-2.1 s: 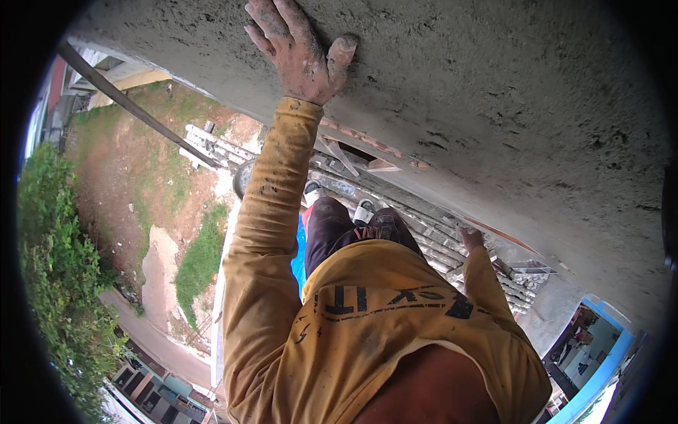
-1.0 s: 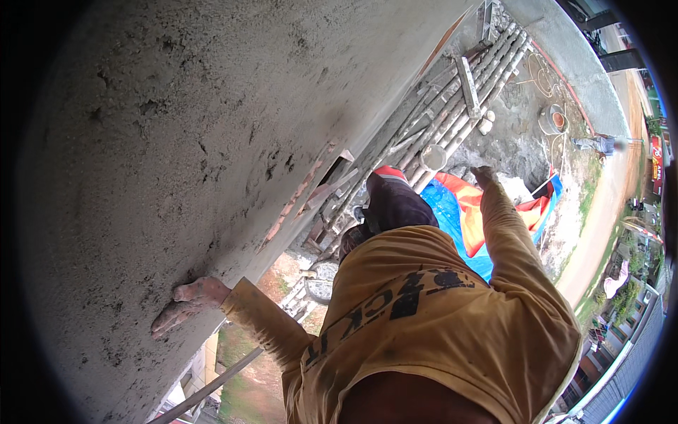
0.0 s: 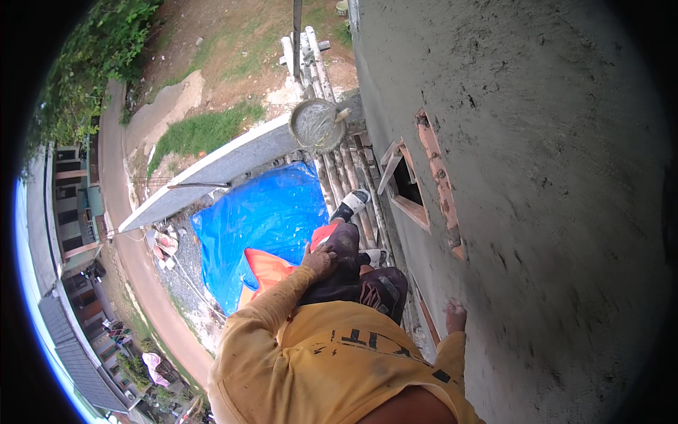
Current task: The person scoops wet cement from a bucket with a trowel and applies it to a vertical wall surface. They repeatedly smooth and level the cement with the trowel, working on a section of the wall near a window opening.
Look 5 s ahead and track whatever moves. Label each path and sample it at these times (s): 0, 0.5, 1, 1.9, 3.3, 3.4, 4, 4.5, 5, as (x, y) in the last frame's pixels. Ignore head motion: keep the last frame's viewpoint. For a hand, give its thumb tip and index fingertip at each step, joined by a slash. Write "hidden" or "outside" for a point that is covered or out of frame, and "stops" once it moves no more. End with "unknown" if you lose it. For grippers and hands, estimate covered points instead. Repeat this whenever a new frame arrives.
small plastic water pail: hidden hidden hidden hidden (364, 106) (360, 97) (298, 87) (290, 88) (292, 88)
worn paintbrush: hidden hidden hidden hidden (367, 116) (363, 108) (300, 91) (292, 94) (294, 93)
left hand: (336, 265)/(335, 256) (408, 198)/(412, 188) (455, 193)/(461, 180) (451, 199)/(460, 182) (348, 100)/(344, 92) (339, 88)/(337, 83) (283, 87)/(278, 83) stops
right hand: (448, 304)/(449, 299) (405, 320)/(404, 325) (389, 313)/(389, 316) (397, 317)/(397, 318) (380, 106)/(382, 107) (371, 98)/(376, 97) (387, 141)/(384, 147) (395, 158)/(390, 163) (393, 165)/(388, 170)

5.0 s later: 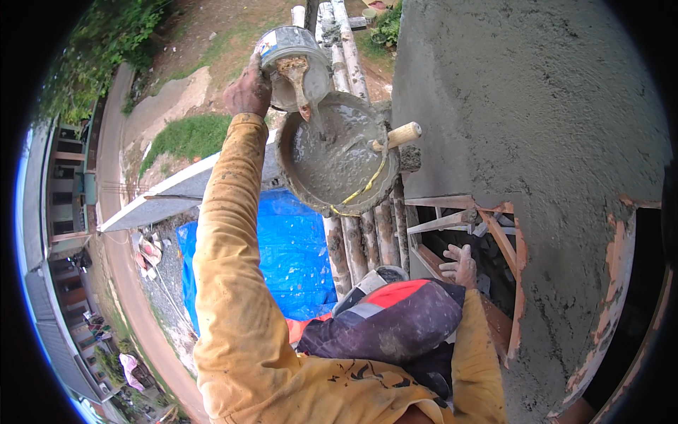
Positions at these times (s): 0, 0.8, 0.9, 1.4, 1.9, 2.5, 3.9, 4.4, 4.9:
steel trowel with wooden handle: (378, 145) (378, 145) (378, 145) (375, 151) (360, 159) (377, 159) (379, 204) (380, 190) (400, 167)
small plastic water pail: (293, 69) (328, 76) (316, 76) (330, 78) stops
worn paintbrush: (298, 82) (337, 81) (326, 82) (341, 77) stops
cement bucket with yellow handle: (338, 154) (338, 154) (338, 154) (338, 154) (335, 158) (345, 164) (350, 179) stops
left hand: (266, 68)/(257, 54) (309, 79)/(301, 85) (299, 77)/(290, 83) (338, 208)/(334, 174) (272, 126)/(266, 125) (284, 161)/(285, 161) (289, 211)/(299, 205) stops
right hand: (467, 244)/(449, 247) (442, 270)/(435, 277) (438, 249)/(435, 249) (391, 160)/(399, 138) (397, 178)/(396, 164) (410, 185)/(415, 167) (393, 227)/(403, 211) (399, 221)/(403, 204) (423, 213)/(430, 193)

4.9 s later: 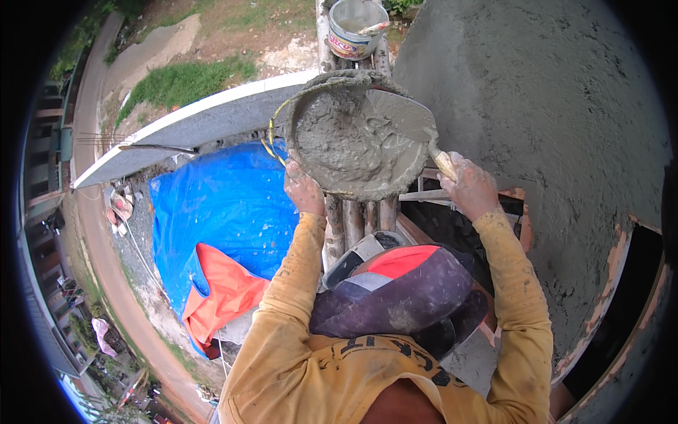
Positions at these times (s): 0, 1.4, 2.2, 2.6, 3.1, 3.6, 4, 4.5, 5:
steel trowel with wooden handle: (424, 131) (417, 132) (408, 156) (386, 177) (394, 157) (375, 174) (391, 166) (429, 134) (411, 178)
left hand: (289, 162)/(300, 156) (290, 162)/(301, 156) (290, 164)/(296, 154) (289, 163)/(299, 157) (286, 166)/(293, 160) (286, 165)/(293, 157) (285, 164)/(294, 157) (289, 163)/(300, 157) (290, 171)/(291, 175)
right hand: (439, 183)/(447, 164) (437, 183)/(445, 158) (427, 195)/(434, 172) (401, 201)/(406, 194) (422, 194)/(428, 172) (409, 209)/(416, 191) (418, 202)/(427, 183) (437, 171)/(449, 160) (441, 211)/(453, 200)

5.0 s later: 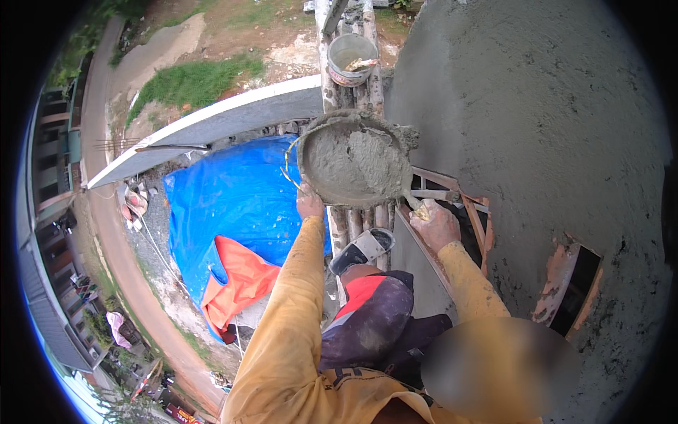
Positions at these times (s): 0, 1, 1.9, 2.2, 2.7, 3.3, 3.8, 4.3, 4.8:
steel trowel with wooden handle: (400, 187) hidden (445, 213) (391, 180) (395, 222) hidden (432, 204) (367, 189) hidden
cement bucket with yellow handle: (354, 159) (343, 178) stops
left hand: (305, 183)/(305, 184) (285, 312)/(281, 310) (385, 346)/(363, 330) (385, 350)/(362, 334) (380, 334)/(358, 317) (301, 318)/(286, 309) (391, 338)/(371, 320) (388, 348)/(365, 329) (373, 327)/(351, 306)

